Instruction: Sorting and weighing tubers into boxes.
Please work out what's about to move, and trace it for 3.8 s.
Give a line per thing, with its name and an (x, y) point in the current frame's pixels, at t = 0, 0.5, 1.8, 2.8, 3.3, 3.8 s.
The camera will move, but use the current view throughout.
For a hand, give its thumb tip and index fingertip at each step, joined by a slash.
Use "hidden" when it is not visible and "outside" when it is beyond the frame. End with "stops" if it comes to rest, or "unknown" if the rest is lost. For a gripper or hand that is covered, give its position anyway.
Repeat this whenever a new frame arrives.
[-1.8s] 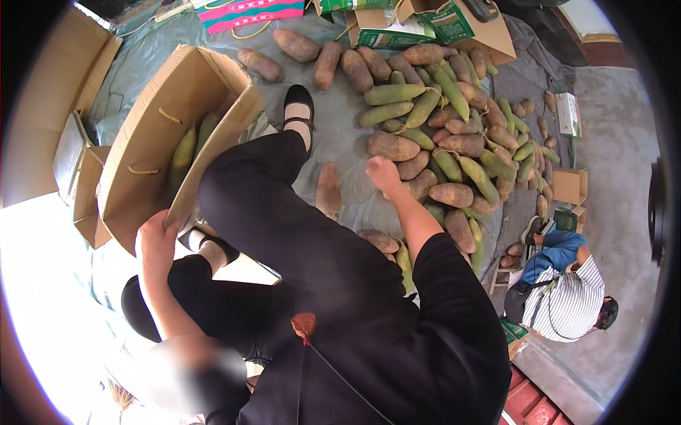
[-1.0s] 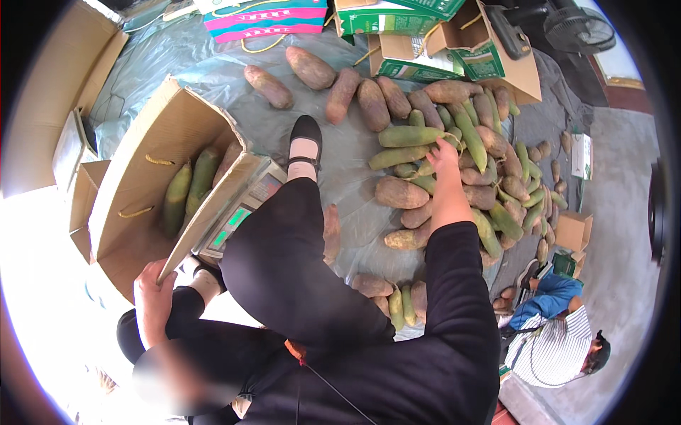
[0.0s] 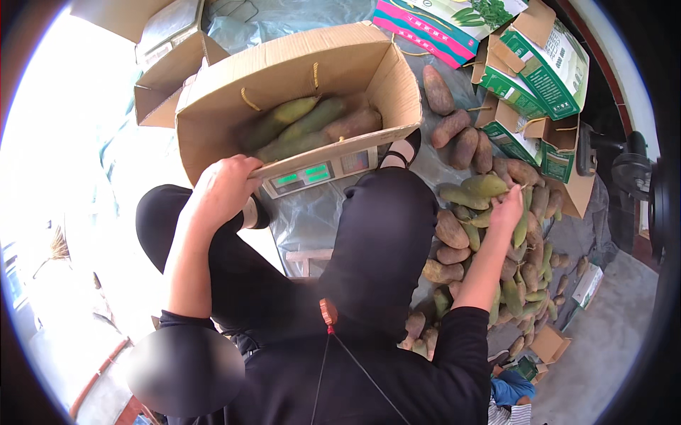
green radish: (484, 186) (509, 116) (294, 128) stops
left hand: (257, 181)/(258, 172) (259, 176)/(262, 163) (259, 178)/(263, 158) (259, 177)/(264, 154) (251, 181)/(259, 158) (248, 181)/(253, 159)
right hand: (518, 185)/(511, 179) (611, 129)/(598, 111) (401, 247)/(400, 246) (413, 238)/(412, 236) (450, 221)/(460, 218) (449, 204)/(453, 214)

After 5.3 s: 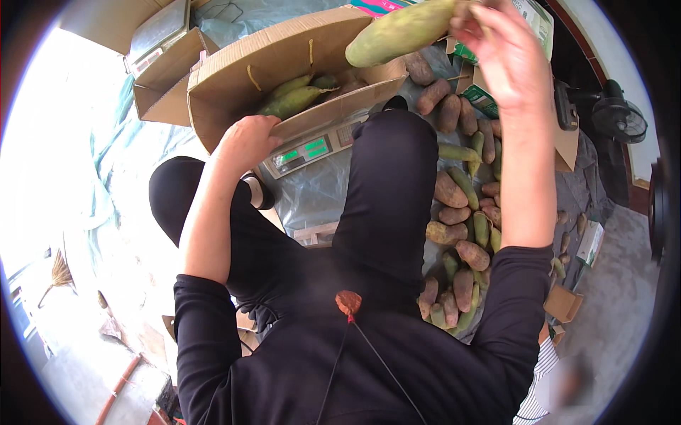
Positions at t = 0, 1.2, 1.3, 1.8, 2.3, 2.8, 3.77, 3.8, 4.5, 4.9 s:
green radish: (402, 32) (329, 78) stops
green radish with long root: (499, 254) (499, 254) (499, 254) (499, 254) (499, 254) (495, 261) (491, 242) (491, 241) (446, 188) (436, 191)
left hand: (274, 141)/(276, 127) (266, 134)/(267, 122) (264, 133)/(266, 121) (261, 132)/(263, 124) (257, 134)/(258, 126) (260, 135)/(263, 126) (266, 135)/(269, 118) (267, 134)/(271, 118) (264, 134)/(264, 120) (267, 132)/(265, 118)
right hand: (483, 4)/(476, 3) (384, 240)/(387, 236) (388, 238)/(390, 238) (455, 225)/(459, 223) (477, 229)/(483, 223) (469, 237)/(469, 234) (507, 237)/(510, 230) (509, 237)/(512, 230) (473, 200)/(475, 194) (447, 186)/(447, 180)

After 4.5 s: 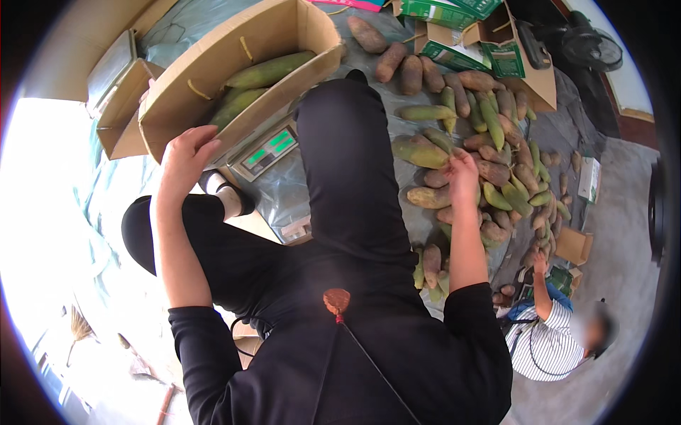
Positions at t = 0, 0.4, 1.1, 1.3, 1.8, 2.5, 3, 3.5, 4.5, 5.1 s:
green radish with long root: (420, 151) (411, 156) (429, 147) (437, 98) (237, 31) (215, 94) stops
left hand: (215, 143)/(213, 130) (217, 140)/(214, 127) (218, 152)/(217, 139) (216, 150)/(218, 141) (222, 149)/(221, 140) (226, 144)/(220, 138) (225, 133)/(217, 125) (220, 130)/(212, 122) (175, 135)/(165, 142) (154, 128)/(162, 136)
right hand: (452, 157)/(452, 150) (422, 149)/(420, 143) (462, 123)/(459, 118) (508, 78)/(503, 67) outside outside (327, 2)/(328, 0) outside (328, 33)/(341, 29) (334, 25)/(343, 24)

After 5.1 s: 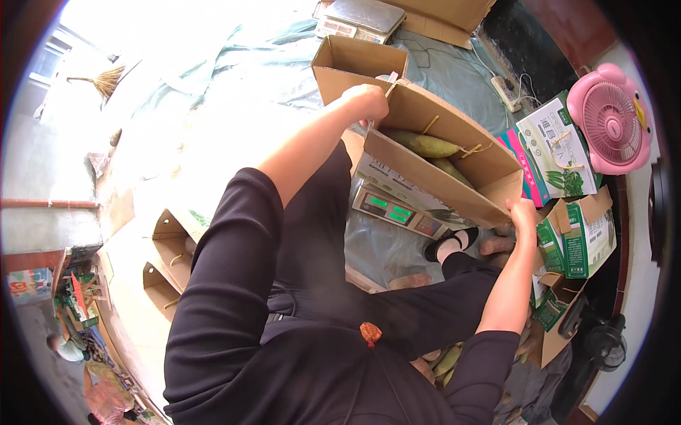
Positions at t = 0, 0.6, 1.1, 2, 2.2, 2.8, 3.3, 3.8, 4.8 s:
cardboard box with rope handles: (438, 159) (365, 78) (232, 193) (223, 209) (223, 209) (223, 209) (223, 209) (222, 207) (222, 237)
cardboard box of radishes and sweet potatoes: (179, 242) (179, 242) (179, 242) (185, 270) (192, 271) (199, 278) (200, 277) (200, 277) hidden
left hand: (375, 109)/(369, 119) (266, 62)/(266, 55) (179, 173)/(174, 174) (186, 272)/(174, 272) (184, 273)/(179, 278) (181, 289)/(178, 294) (224, 248)/(228, 229) (211, 239)/(222, 235) (198, 193)/(203, 184)
right hand: (507, 199)/(510, 202) (472, 86)/(475, 98) (285, 183)/(294, 186) (490, 144)/(490, 146) (490, 174)/(489, 174) (500, 197)/(500, 197) (490, 202)/(488, 201) (476, 201)/(474, 199) (470, 187)/(471, 181)

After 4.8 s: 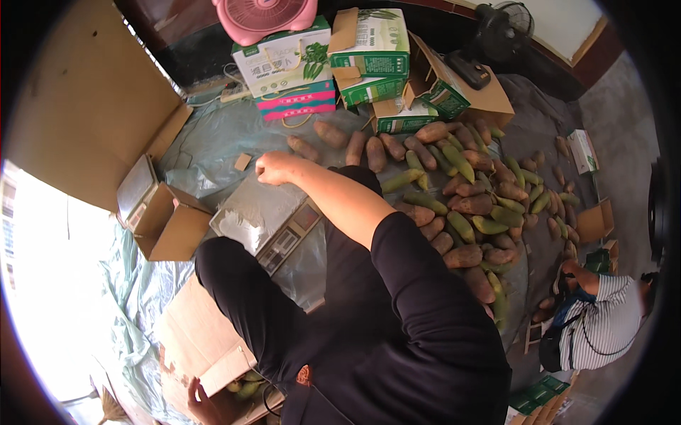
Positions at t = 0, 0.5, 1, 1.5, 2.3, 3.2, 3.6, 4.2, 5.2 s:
green and white carton with yellow handles: (369, 45) (369, 45) (369, 45) (378, 41) (407, 44) (221, 171) (224, 190) (220, 194) (233, 192)
left hand: (197, 385)/(194, 379) (228, 238)/(231, 227) (267, 224)/(269, 212) (262, 231)/(263, 219) (264, 229)/(264, 218) (208, 225)/(201, 202) (221, 228)/(224, 223) (225, 236)/(225, 233) (228, 245)/(229, 227)
right hand: (261, 180)/(261, 175) (337, 109)/(338, 105) (365, 102)/(366, 103) (335, 72)/(337, 72) (412, 24)/(414, 22) (281, 122)/(274, 119) (265, 153)/(264, 145) (266, 167)/(267, 164) (309, 126)/(306, 123)

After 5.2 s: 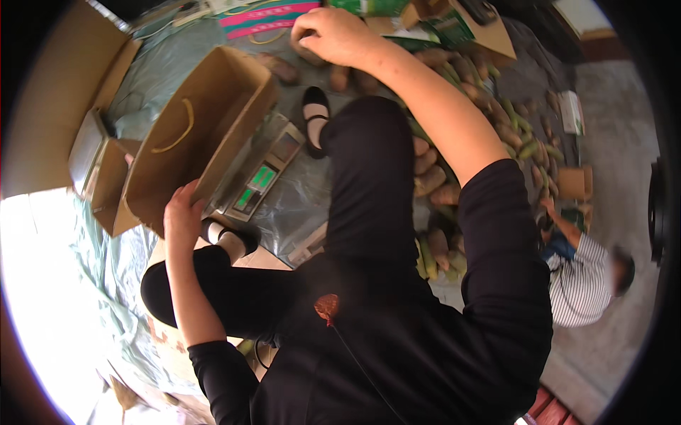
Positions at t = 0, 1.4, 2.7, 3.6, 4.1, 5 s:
green and white carton with yellow handles: (200, 138) (190, 139) (197, 139) (217, 139) (204, 155) (206, 142)
reddish sweet potato: hidden (379, 235) (409, 67) hidden hidden hidden
left hand: (200, 202)/(198, 180) (184, 202)/(183, 187) (201, 205)/(203, 189) (214, 207)/(215, 197) (206, 208)/(207, 191) (196, 209)/(196, 198)
right hand: (304, 41)/(299, 36) (390, 240)/(388, 222) (435, 77)/(444, 46) (203, 199)/(200, 194) (230, 71)/(215, 46) (408, 193)/(411, 197)

